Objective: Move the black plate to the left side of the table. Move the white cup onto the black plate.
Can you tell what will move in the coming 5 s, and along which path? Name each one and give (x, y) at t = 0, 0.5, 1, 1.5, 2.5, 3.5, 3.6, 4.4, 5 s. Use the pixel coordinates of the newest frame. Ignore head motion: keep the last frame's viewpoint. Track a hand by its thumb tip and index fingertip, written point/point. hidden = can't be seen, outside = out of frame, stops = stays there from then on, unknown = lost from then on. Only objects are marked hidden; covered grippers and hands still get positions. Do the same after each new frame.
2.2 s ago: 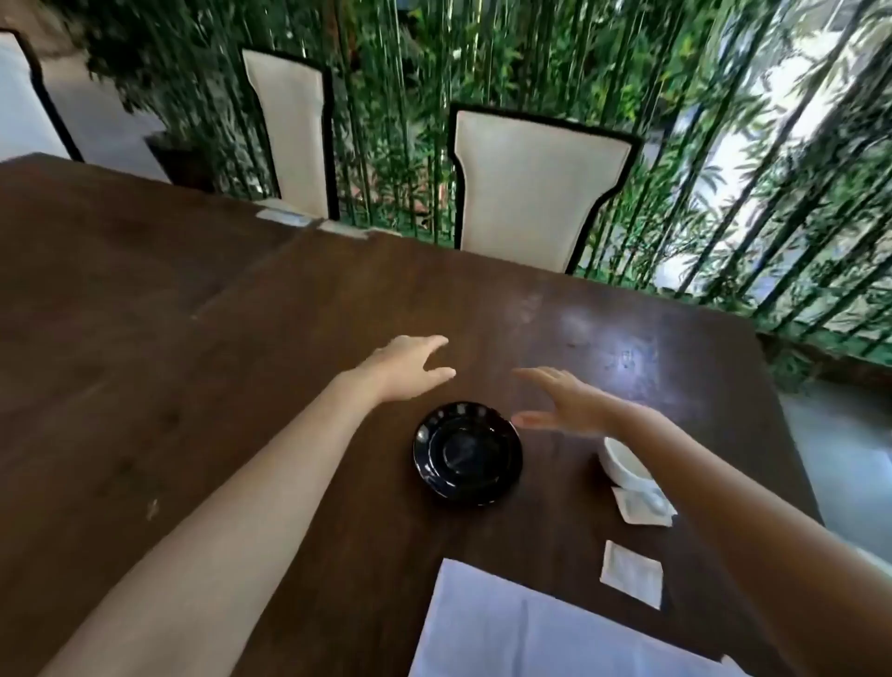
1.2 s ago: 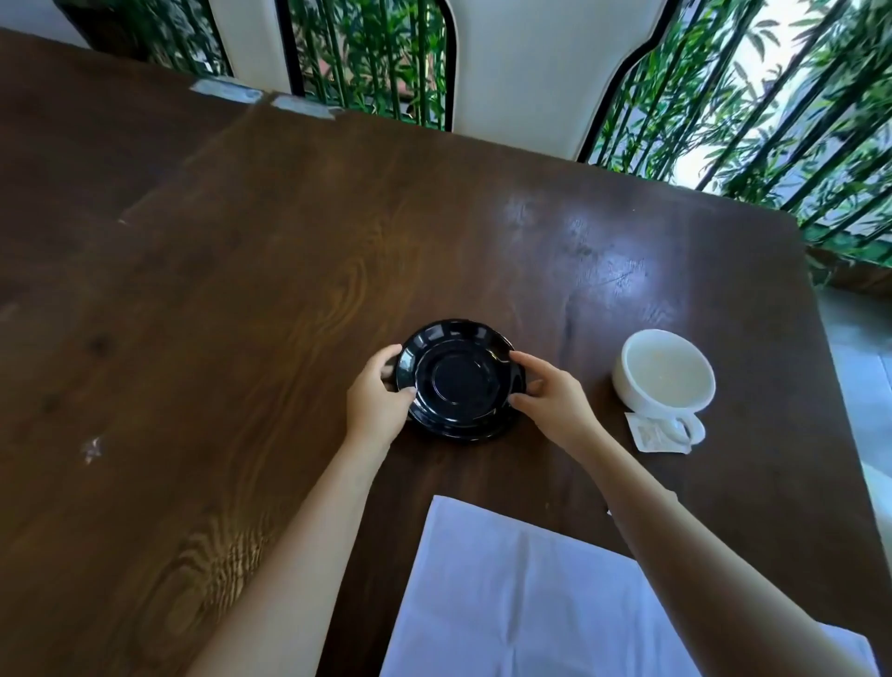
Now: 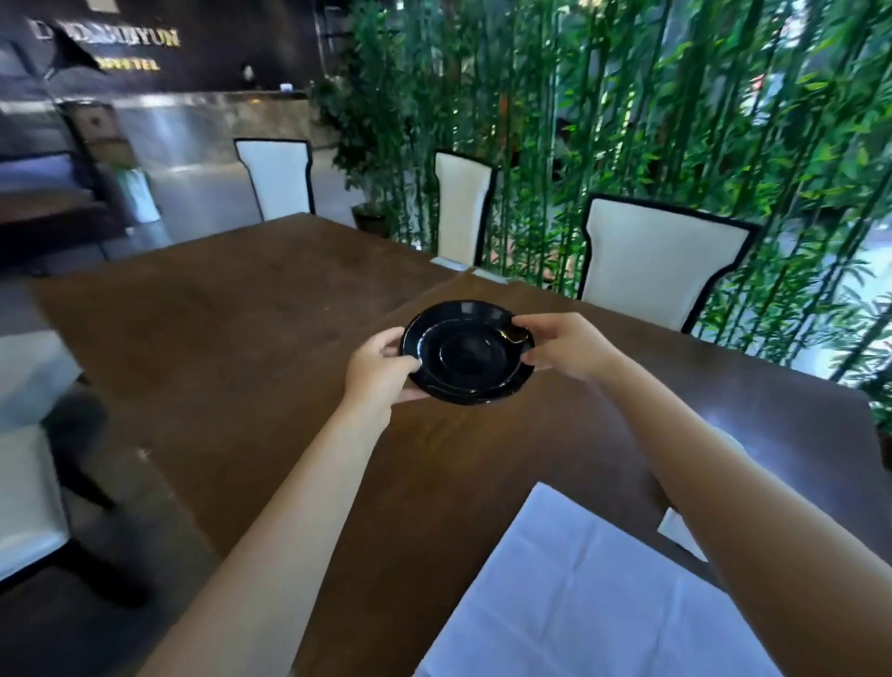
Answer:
black plate: (467, 352) (360, 515) (349, 606) (359, 611) (364, 624) stops
white cup: (707, 456) (707, 456) (707, 456) (707, 456) (707, 456) (707, 456) (707, 456) (712, 451) (713, 428)
left hand: (418, 367)/(410, 330) (307, 544)/(291, 495) (298, 641)/(284, 590) (308, 651)/(291, 603) (399, 518)/(395, 507) (637, 477)/(631, 439) (649, 481)/(641, 436) (709, 478)/(692, 423) (719, 452)/(698, 401)
right hand: (530, 363)/(515, 323) (433, 504)/(408, 459) (418, 591)/(399, 555) (415, 583)/(405, 563) (482, 536)/(475, 536) (721, 523)/(754, 507) (714, 514)/(749, 496) (728, 483)/(721, 491) (735, 461)/(720, 472)

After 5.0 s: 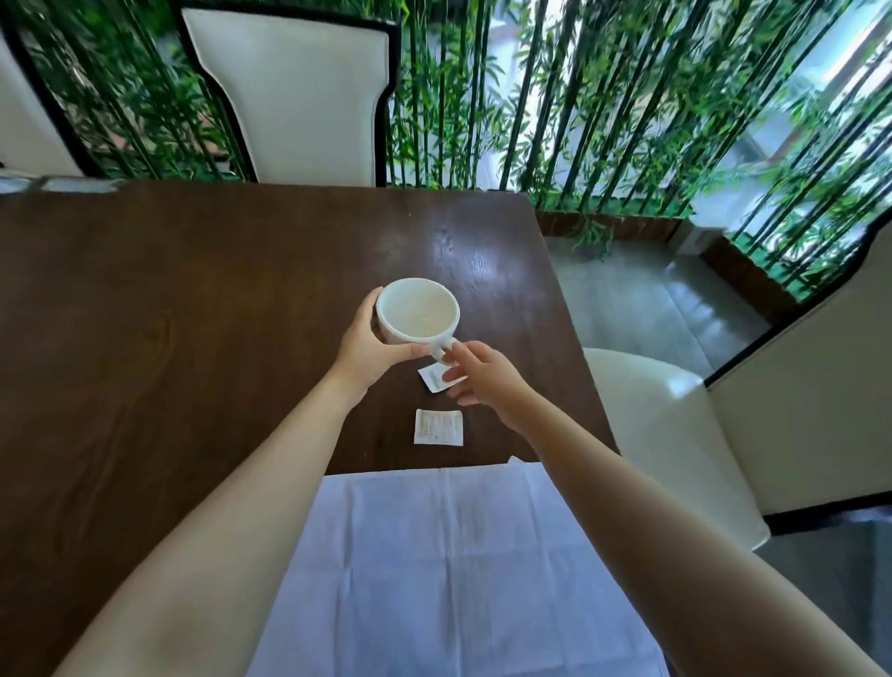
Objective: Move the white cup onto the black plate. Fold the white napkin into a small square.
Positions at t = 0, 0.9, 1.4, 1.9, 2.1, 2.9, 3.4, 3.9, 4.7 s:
white cup: (418, 315) (299, 260) outside outside outside outside outside outside outside
left hand: (432, 342)/(395, 288) (328, 334)/(247, 192) outside outside outside outside outside outside outside
right hand: (449, 342)/(442, 357) (381, 285)/(390, 347) outside outside outside outside outside outside outside

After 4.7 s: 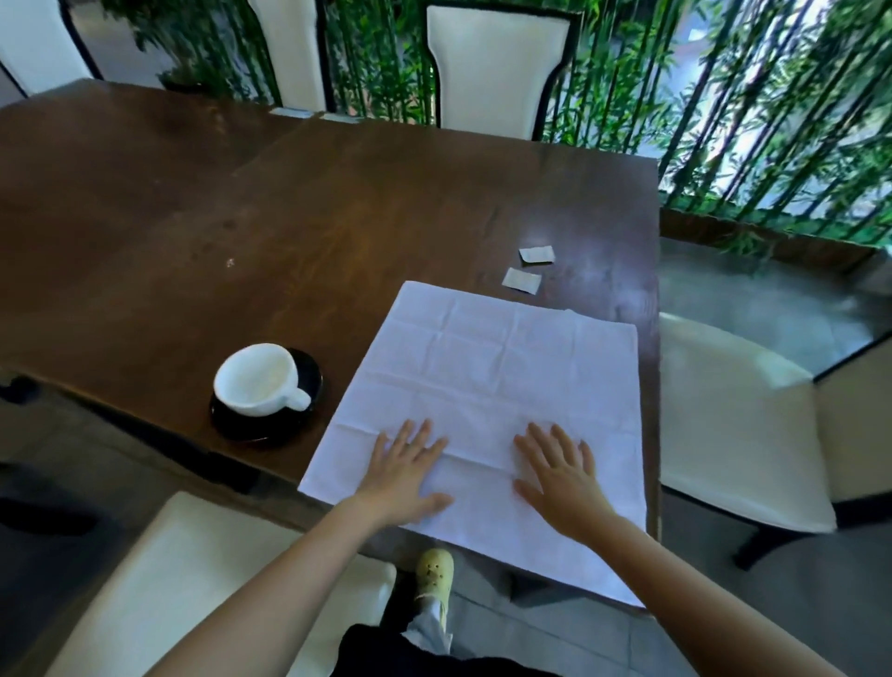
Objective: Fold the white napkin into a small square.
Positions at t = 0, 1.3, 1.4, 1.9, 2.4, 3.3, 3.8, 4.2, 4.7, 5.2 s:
white cloth napkin: (491, 412) (484, 421) (483, 421) (485, 423) (487, 407) (494, 366) (499, 390) (502, 400) (500, 398) (492, 384)
left hand: (452, 494)/(442, 432) (410, 446)/(412, 452) (411, 449)/(413, 452) (442, 548)/(424, 461) (356, 521)/(391, 490) (371, 297)/(370, 307) (389, 296)/(397, 304) (389, 303)/(390, 294) (395, 299)/(395, 297) (385, 290)/(386, 295)
right hand: (516, 478)/(521, 431) (560, 478)/(555, 469) (561, 480)/(555, 467) (559, 624)/(570, 542) (604, 510)/(591, 505) (620, 323)/(621, 333) (599, 314)/(603, 317) (605, 329)/(608, 320) (614, 323)/(613, 323) (609, 313)/(623, 319)

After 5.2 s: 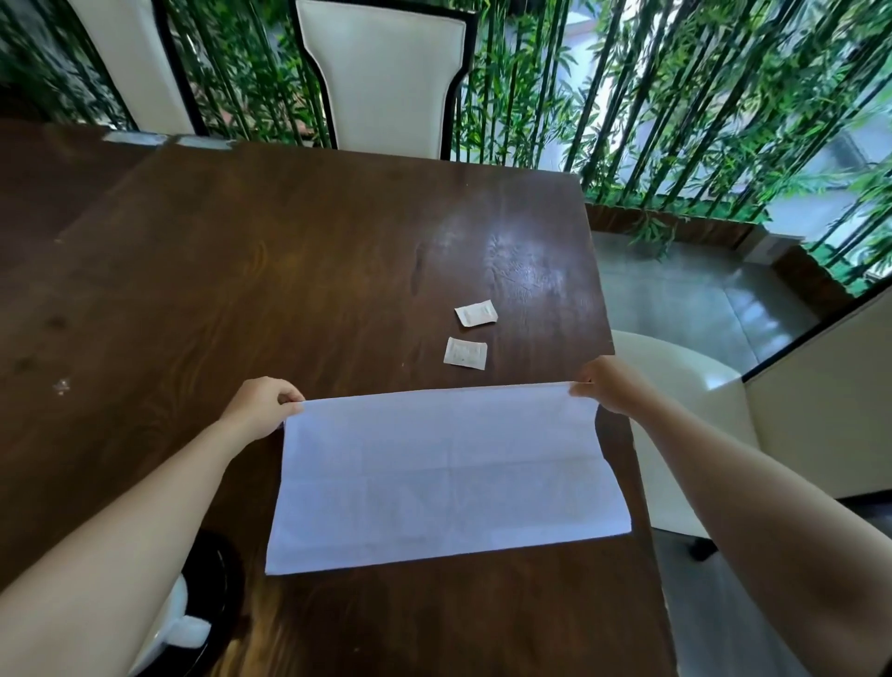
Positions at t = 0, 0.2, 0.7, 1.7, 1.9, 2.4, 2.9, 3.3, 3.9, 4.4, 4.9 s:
white cloth napkin: (449, 475) (444, 473) (433, 473) (423, 471) (422, 471) (437, 453) (438, 451) (442, 478) (442, 480) (446, 484) (442, 488)
left hand: (299, 403)/(302, 408) (288, 404)/(293, 410) (281, 405)/(286, 413) (258, 423)/(270, 426) (255, 422)/(271, 423) (272, 397)/(283, 401) (267, 418)/(274, 420) (260, 524)/(274, 515) (263, 533)/(273, 537) (262, 535)/(273, 538) (295, 483)/(297, 464)
right hand: (574, 392)/(590, 400) (570, 389)/(589, 398) (567, 387)/(573, 389) (546, 378)/(566, 380) (547, 376)/(570, 380) (562, 366)/(576, 372) (583, 380)/(585, 379) (598, 450)/(596, 445) (603, 485)/(599, 482) (600, 493)/(597, 494) (555, 477)/(564, 471)

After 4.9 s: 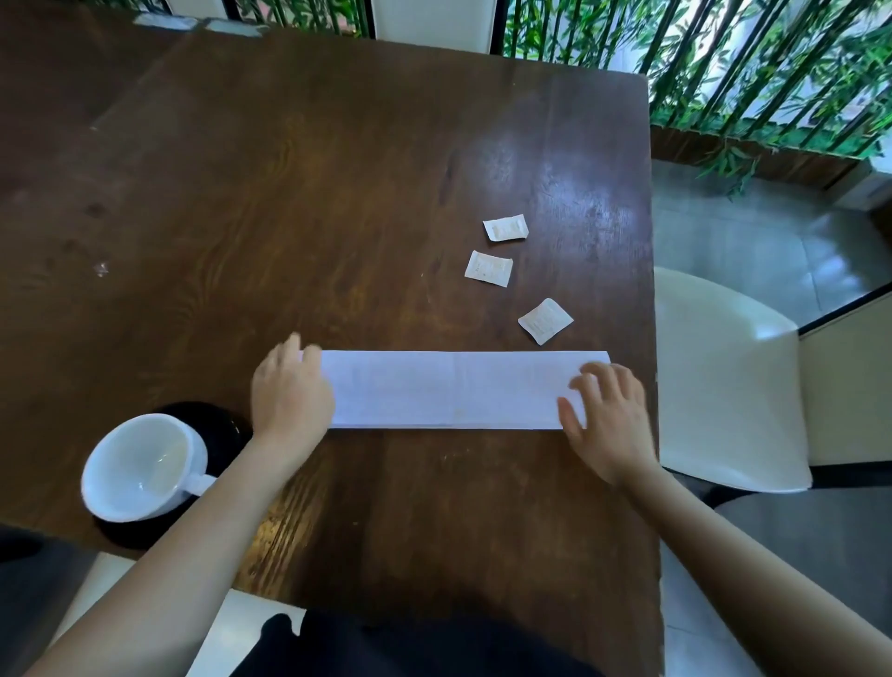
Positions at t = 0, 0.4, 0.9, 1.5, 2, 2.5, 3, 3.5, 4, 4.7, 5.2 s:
white cloth napkin: (454, 389) (454, 389) (454, 389) (454, 389) (448, 395) (505, 393) (541, 401) (540, 391) (538, 396) (531, 401) (529, 407)
left hand: (306, 373)/(309, 356) (410, 378)/(395, 344) (366, 380)/(333, 342) (318, 367)/(283, 338) (309, 366)/(303, 368) (479, 308)/(466, 302) (602, 335)/(587, 324) (524, 393)/(507, 344) (508, 424)/(500, 362) (488, 418)/(497, 371) (477, 419)/(493, 378)
right hand: (565, 395)/(576, 392) (424, 388)/(435, 352) (488, 396)/(503, 357) (534, 396)/(557, 355) (534, 396)/(557, 355) (563, 381)/(565, 352) (604, 378)/(598, 396) (626, 402)/(618, 405) (629, 416)/(619, 417) (619, 434)/(614, 439) (613, 448)/(613, 446)

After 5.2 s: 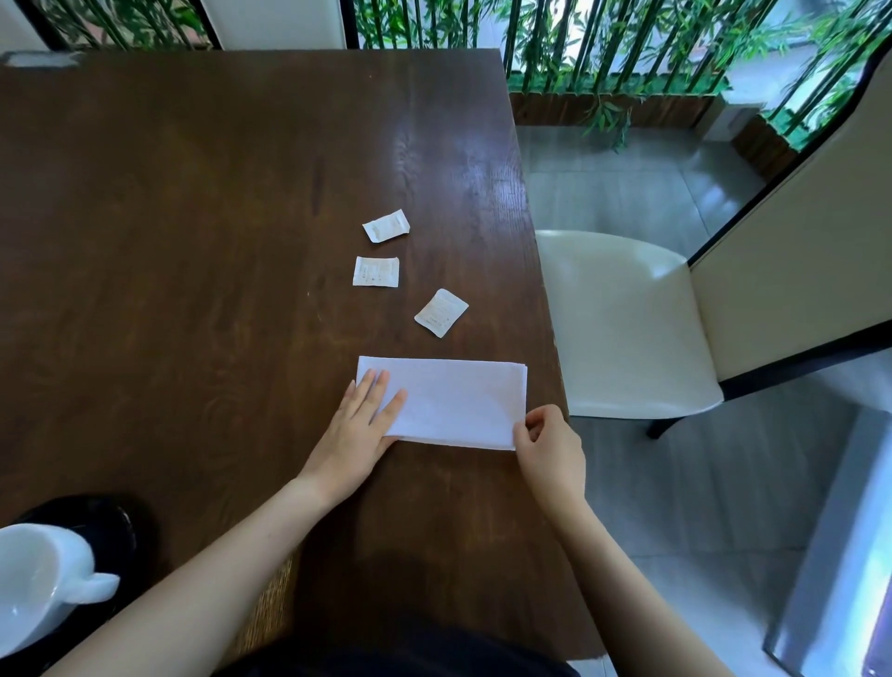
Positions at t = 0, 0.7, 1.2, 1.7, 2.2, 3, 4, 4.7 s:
white cloth napkin: (443, 402) (435, 405) (424, 403) (402, 388) (403, 380) (384, 369) (387, 389) (389, 396)
left hand: (393, 428)/(400, 383) (461, 451)/(451, 391) (429, 468)/(438, 412) (441, 458)/(426, 418) (342, 356)/(329, 310) (319, 299)/(321, 293) (341, 395)/(341, 380) (379, 440)/(364, 430)
right hand: (525, 422)/(527, 420) (515, 374)/(510, 369) (496, 397)/(500, 388) (449, 358)/(436, 366) (419, 314)/(445, 317) (376, 274)/(372, 274) (400, 358)/(397, 352) (415, 417)/(416, 406)

